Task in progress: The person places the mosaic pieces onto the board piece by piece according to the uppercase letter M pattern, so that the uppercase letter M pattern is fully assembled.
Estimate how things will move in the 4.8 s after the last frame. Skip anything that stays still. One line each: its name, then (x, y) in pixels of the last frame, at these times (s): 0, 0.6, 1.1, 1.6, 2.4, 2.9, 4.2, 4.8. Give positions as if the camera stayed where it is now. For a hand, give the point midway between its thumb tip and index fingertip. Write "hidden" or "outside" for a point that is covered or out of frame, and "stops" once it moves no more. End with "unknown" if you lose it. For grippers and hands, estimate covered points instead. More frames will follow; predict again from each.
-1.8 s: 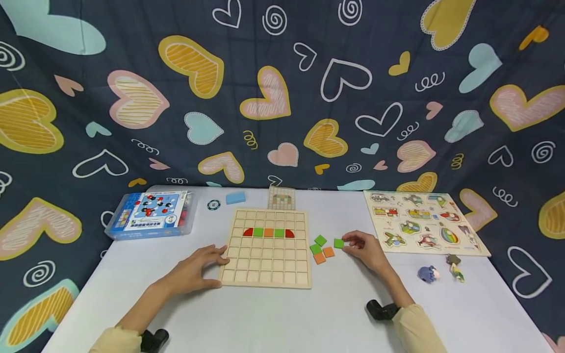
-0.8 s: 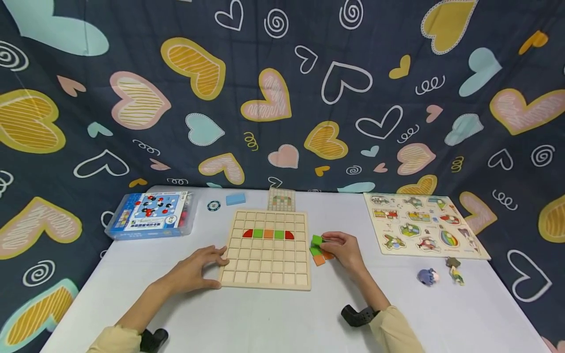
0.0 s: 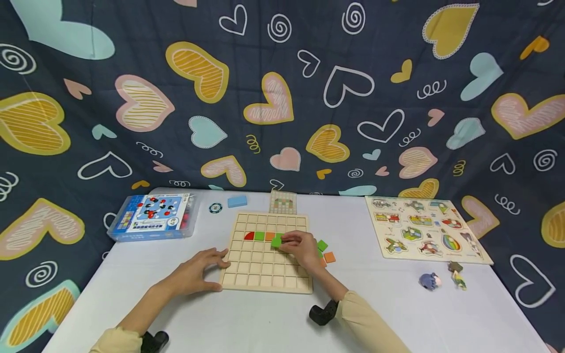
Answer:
green square tile: (276, 242) (258, 244) (251, 246) stops
orange square tile: (329, 257) (329, 257) (329, 257) (329, 257) (329, 257) (329, 257) (309, 251) (278, 252)
right hand: (277, 242) (259, 244) (251, 245) (249, 245) (281, 244) (332, 255) (310, 253) (280, 253)

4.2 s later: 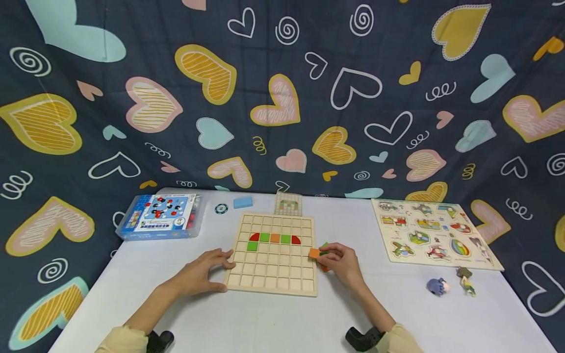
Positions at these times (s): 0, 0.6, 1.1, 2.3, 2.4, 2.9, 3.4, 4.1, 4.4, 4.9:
orange square tile: (314, 253) (283, 254) (261, 255) (250, 257) stops
green square tile: (326, 245) (326, 245) (326, 245) (326, 245) (326, 245) (326, 245) (326, 245) (328, 248) (328, 246) (311, 247)
right hand: (316, 255) (285, 254) (260, 256) (250, 256) (250, 256) (282, 251) (326, 244) (328, 248) (328, 247) (312, 248)

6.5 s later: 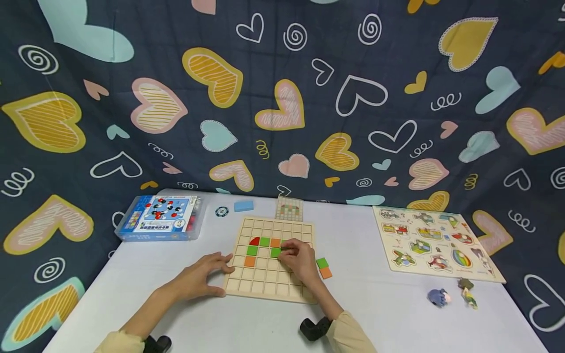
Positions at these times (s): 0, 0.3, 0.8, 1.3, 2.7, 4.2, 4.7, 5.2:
green square tile: (322, 263) (322, 263) (322, 263) (323, 262) (303, 255) (296, 256) stops
orange square tile: (326, 273) (326, 273) (326, 273) (326, 273) (326, 273) (323, 272) (302, 267) (297, 266)
right hand: (276, 253) (277, 252) (322, 259) (324, 262) (304, 256) (321, 273) (301, 267) (295, 266)

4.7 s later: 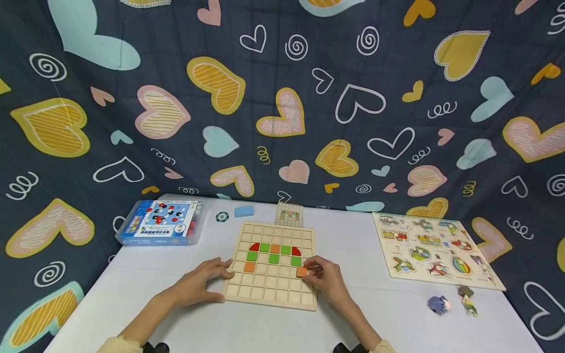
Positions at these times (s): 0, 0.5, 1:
right hand: (301, 272) (294, 271) (310, 260)

